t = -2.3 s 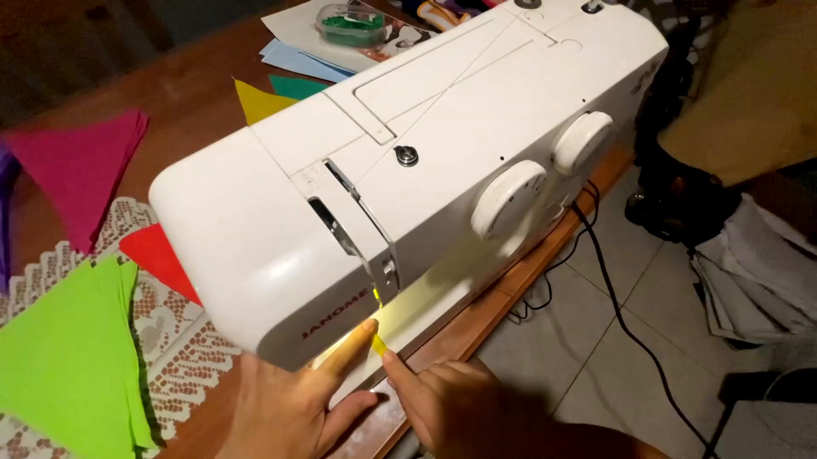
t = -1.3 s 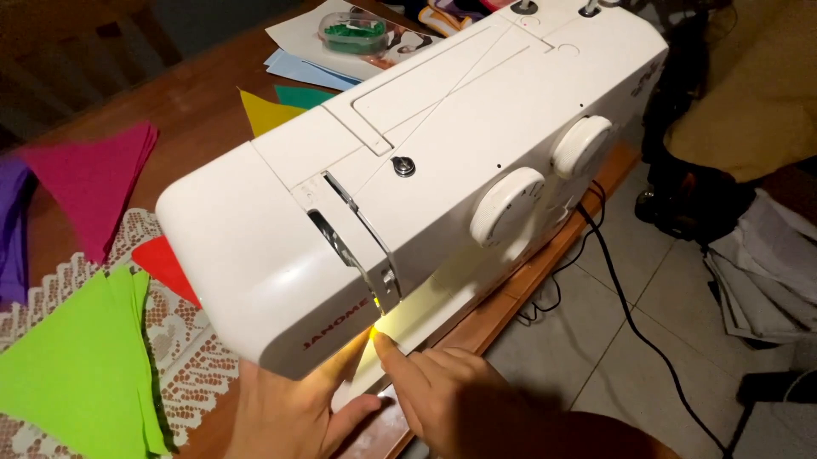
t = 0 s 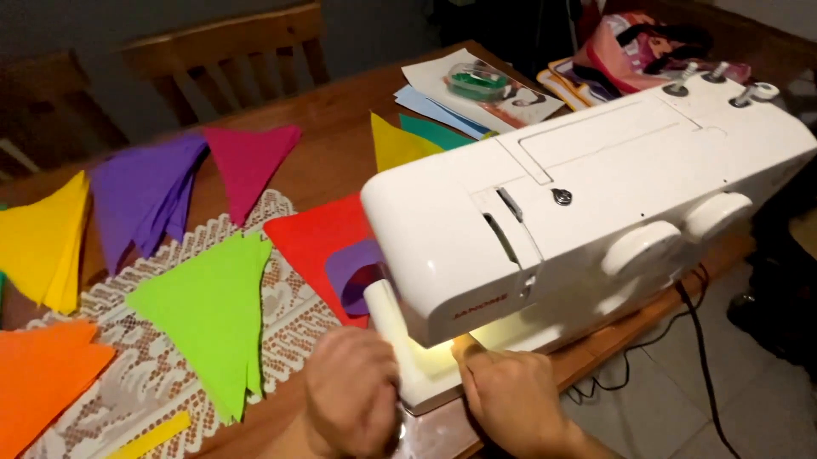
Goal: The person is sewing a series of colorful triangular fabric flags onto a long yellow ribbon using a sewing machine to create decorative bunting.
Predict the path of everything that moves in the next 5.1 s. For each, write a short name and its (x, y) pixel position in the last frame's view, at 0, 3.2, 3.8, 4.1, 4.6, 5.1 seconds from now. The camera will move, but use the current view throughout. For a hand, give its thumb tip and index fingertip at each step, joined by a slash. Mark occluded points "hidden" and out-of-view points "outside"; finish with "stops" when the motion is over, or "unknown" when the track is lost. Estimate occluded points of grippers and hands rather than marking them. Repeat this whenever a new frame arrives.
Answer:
magenta triangular fabric flag: (249, 162) (257, 141) (182, 110) (171, 117) (296, 437) outside
yellow bunting ribbon with sewn flags: (457, 342) hidden hidden hidden (455, 333) (452, 324)
left hand: (380, 372)/(391, 363) (252, 181)/(258, 179) (172, 165)/(136, 121) (152, 148)/(149, 142) outside (297, 417)/(275, 390)

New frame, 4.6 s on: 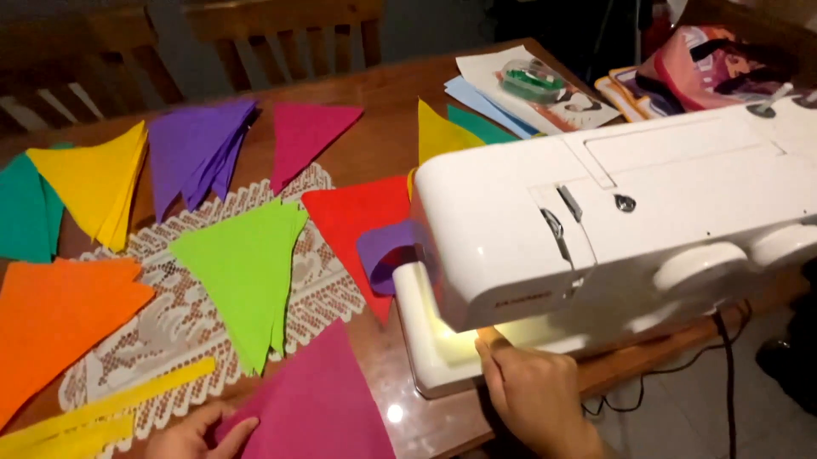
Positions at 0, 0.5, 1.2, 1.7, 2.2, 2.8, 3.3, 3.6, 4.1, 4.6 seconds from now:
magenta triangular fabric flag: (313, 405) (332, 433) (469, 413) (464, 404) (468, 411) (472, 422) (479, 415) (477, 418) (483, 403) (483, 391)
yellow bunting ribbon with sewn flags: (483, 331) (482, 321) (484, 324) (492, 339) (493, 338) (497, 349) (493, 354) (490, 354) (488, 338) (493, 334)
left hand: (257, 423)/(246, 429) (316, 386)/(298, 357) (470, 350)/(463, 347) (449, 348)/(467, 332) (443, 350)/(463, 333) (480, 353)/(475, 336) (486, 383)/(478, 338) (491, 386)/(479, 337) stops
right hand: (481, 348)/(497, 367) (484, 349)/(505, 376) (504, 349)/(496, 355) (502, 350)/(488, 344) (500, 352)/(492, 330) (504, 367)/(492, 332) (500, 379)/(501, 331) (496, 381)/(492, 333) (496, 396)/(495, 343) (507, 390)/(498, 336)

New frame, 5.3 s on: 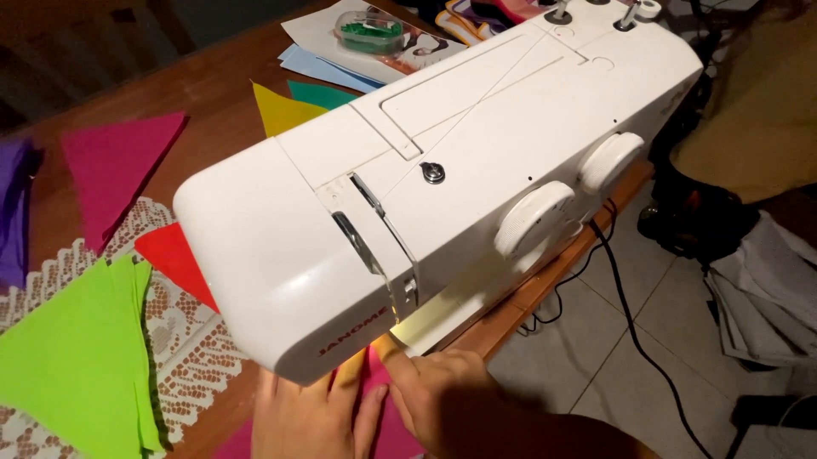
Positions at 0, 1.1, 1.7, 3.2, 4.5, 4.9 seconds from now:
magenta triangular fabric flag: (380, 408) (388, 406) (384, 407) (391, 410) (248, 391) (246, 385)
yellow bunting ribbon with sewn flags: (380, 339) (384, 339) (380, 336) (384, 340) (382, 340) (398, 357)
left hand: (384, 383)/(362, 330) (415, 412)/(380, 351) (416, 426)/(372, 343) (426, 437)/(383, 348) (410, 436)/(371, 334) (411, 438)/(374, 349)
right hand: (394, 379)/(385, 347) (412, 395)/(392, 347) (417, 384)/(384, 335) (399, 451)/(393, 337) (395, 398)/(402, 370) (408, 374)/(388, 340)

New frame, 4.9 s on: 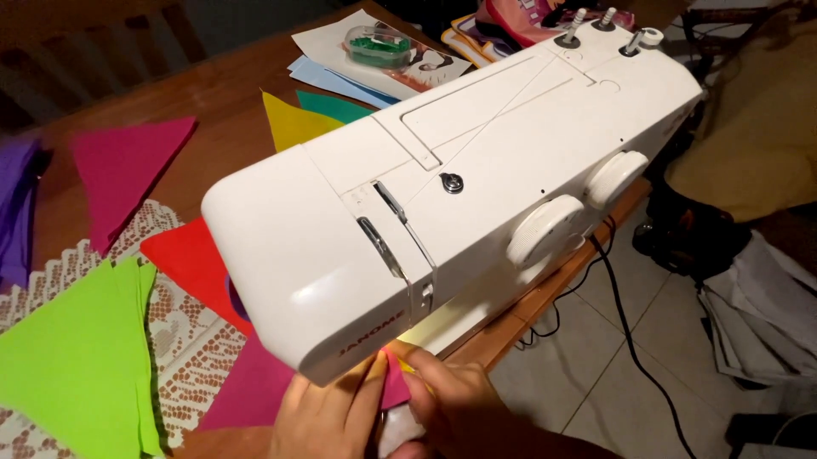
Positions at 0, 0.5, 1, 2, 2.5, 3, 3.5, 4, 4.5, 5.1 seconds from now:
magenta triangular fabric flag: (255, 389) (258, 389) (251, 382) (240, 363) (244, 364) (244, 375) (237, 392) (247, 378) (241, 377) (254, 377)
yellow bunting ribbon with sewn flags: (405, 365) (389, 351) (388, 353) (404, 367) (404, 355) (397, 347) (398, 351) (401, 347) (394, 349) (394, 341)
short yellow ribbon piece: hidden hidden hidden hidden hidden (429, 395) (433, 390) (434, 384) (432, 385) (592, 401)
left hand: (419, 445)/(382, 356) (412, 426)/(382, 360) (379, 391)/(376, 356) (405, 443)/(380, 350) (393, 402)/(375, 341) (392, 405)/(382, 337) (399, 407)/(385, 331) (404, 389)/(390, 327) (402, 392)/(387, 331) (392, 400)/(371, 342)
right hand: (415, 382)/(394, 347) (389, 422)/(392, 349) (392, 395)/(402, 373) (412, 379)/(397, 350) (418, 373)/(399, 339) (415, 369)/(402, 349) (419, 374)/(416, 353) (427, 375)/(434, 359) (434, 379)/(443, 365) (606, 391)/(590, 388)

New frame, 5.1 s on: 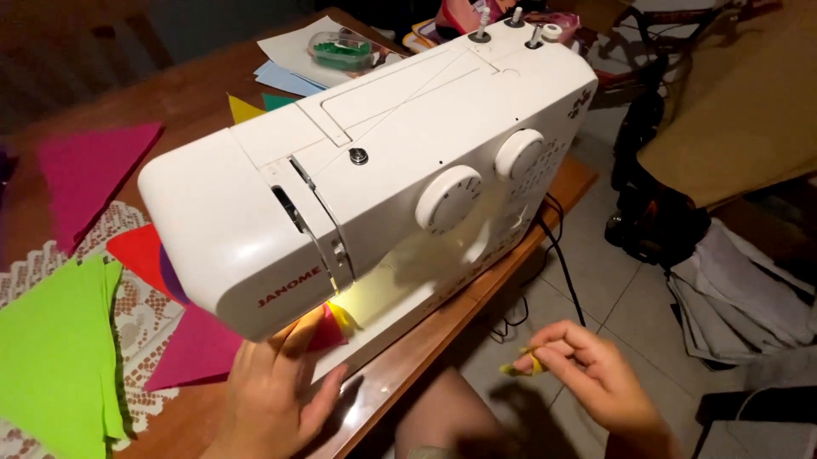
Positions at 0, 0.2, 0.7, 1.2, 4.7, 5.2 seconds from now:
magenta triangular fabric flag: (204, 351) (220, 362) stops
short yellow ribbon piece: (526, 363) (480, 402) outside hidden hidden hidden
left hand: (341, 371)/(318, 317) (402, 435)/(388, 379) outside outside unknown
right hand: (538, 352)/(526, 352) (481, 400)/(475, 398) outside outside unknown

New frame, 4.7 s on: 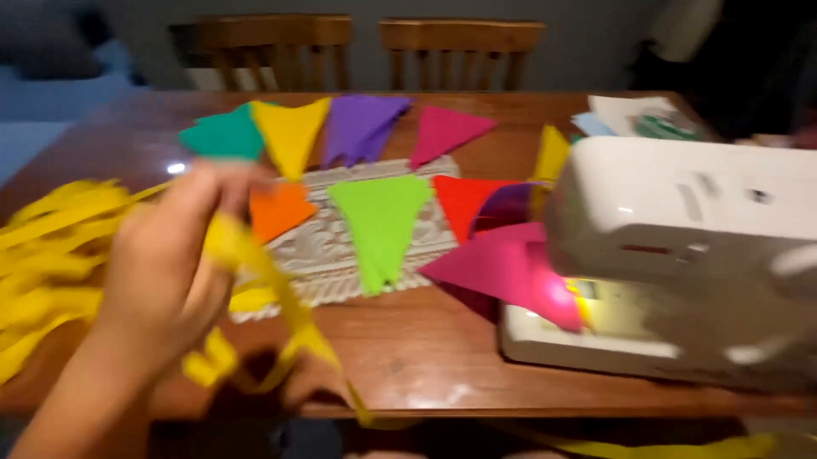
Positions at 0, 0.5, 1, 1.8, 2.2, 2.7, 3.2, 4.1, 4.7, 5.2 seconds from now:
magenta triangular fabric flag: (511, 270) (511, 270) (511, 270) (511, 270) (511, 270) (511, 270) (511, 270) (504, 249) (506, 242) (510, 240)
long yellow ribbon strip: (274, 293) outside (568, 413) (554, 429) outside (569, 445) (576, 417) (593, 324) (588, 322) (589, 338)
left hand: (297, 202)/(322, 201) outside/(559, 437) (557, 414)/(561, 412) (541, 435)/(547, 439) (539, 427)/(538, 439) (537, 406)/(533, 421) (545, 387)/(539, 397) (563, 310)/(552, 305) (566, 320)/(577, 303) (573, 323)/(576, 310)

